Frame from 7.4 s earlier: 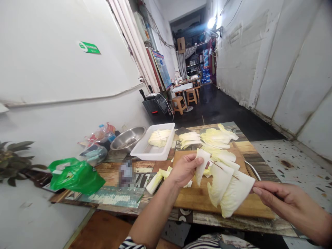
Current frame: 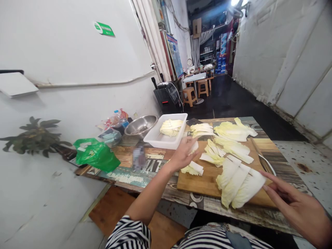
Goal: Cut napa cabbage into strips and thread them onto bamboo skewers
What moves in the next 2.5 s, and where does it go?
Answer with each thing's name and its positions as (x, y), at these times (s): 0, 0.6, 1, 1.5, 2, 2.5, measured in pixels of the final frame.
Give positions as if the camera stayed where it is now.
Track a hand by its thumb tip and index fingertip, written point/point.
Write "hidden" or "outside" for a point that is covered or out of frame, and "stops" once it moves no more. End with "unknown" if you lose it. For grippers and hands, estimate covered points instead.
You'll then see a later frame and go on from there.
bamboo skewer with cabbage leaves: (243, 179) (245, 181) (245, 183) (251, 190) (260, 193) (255, 191)
short napa cabbage strip: (228, 171) (227, 172) (227, 173) (230, 180) (236, 183) (232, 181)
tapered napa cabbage strip: (193, 147) (214, 166) (218, 164) (221, 166) (224, 167) (226, 167)
left hand: (200, 153)/(200, 139) (216, 153)/(216, 158) (217, 153)/(217, 158) (220, 157)/(218, 160) (218, 154)/(218, 156) (220, 155)/(220, 156)
right hand: (266, 189)/(261, 173) (275, 194)/(265, 174) (275, 196)/(265, 175) (283, 199)/(270, 177) (289, 202)/(277, 180) (288, 201)/(276, 177)

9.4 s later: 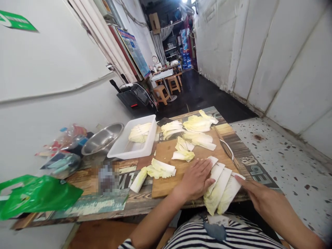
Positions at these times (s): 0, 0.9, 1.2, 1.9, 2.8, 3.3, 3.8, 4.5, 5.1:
bamboo skewer with cabbage leaves: (223, 185) (223, 182) (211, 173) (169, 127) stops
short napa cabbage strip: (215, 176) (213, 175) (201, 172) (167, 125) stops
tapered napa cabbage strip: (211, 163) (207, 161) (189, 165) (166, 123) stops
thin bamboo skewer: hidden hidden hidden hidden hidden hidden (239, 145) (202, 149) (217, 154)
long napa cabbage strip: (164, 166) (164, 166) (164, 166) (164, 166) (164, 166) (164, 166) (166, 168) (159, 147) (198, 168)
left hand: (216, 180)/(214, 164) (206, 172)/(203, 156) (195, 168)/(185, 149) (177, 184)/(179, 174) (180, 184)/(185, 176) (181, 182)/(185, 176) (172, 176)/(173, 166) (164, 142)/(167, 143) (197, 148)/(198, 152)
right hand: (249, 187)/(234, 177) (244, 181)/(235, 169) (244, 172)/(237, 156) (182, 124)/(185, 122) unknown

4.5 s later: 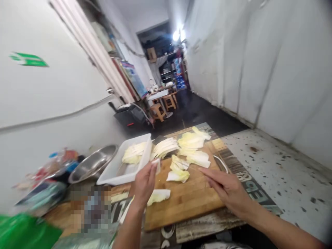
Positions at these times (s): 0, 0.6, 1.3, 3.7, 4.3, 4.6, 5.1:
thin bamboo skewer: (197, 168) (213, 172) (213, 178) (223, 182) (221, 183) (220, 181) (219, 179)
long napa cabbage strip: (155, 167) (194, 189) (189, 191) (204, 193) (204, 192) (207, 190) (206, 193)
left hand: (160, 162)/(164, 162) (192, 167)/(194, 170) (189, 167)/(191, 175) (210, 187)/(208, 186) (210, 185)/(209, 186) (216, 189)/(213, 190) (222, 192)/(215, 191)
right hand: (211, 176)/(198, 168) (237, 186)/(219, 171) (242, 192)/(220, 178) (267, 190)/(232, 181) (258, 189)/(226, 183) unknown

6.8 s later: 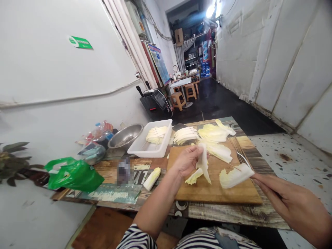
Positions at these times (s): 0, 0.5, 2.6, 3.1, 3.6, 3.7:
long napa cabbage strip: (236, 176) (239, 176) hidden hidden (249, 179) (245, 180)
pale napa cabbage strip: (203, 162) (203, 162) (206, 161) (207, 159) (205, 164) (216, 168)
left hand: (206, 149)/(205, 152) (205, 149)/(204, 153) (214, 155)/(212, 155) (218, 156)/(215, 154) (214, 161)/(211, 162) (221, 167)/(217, 166)

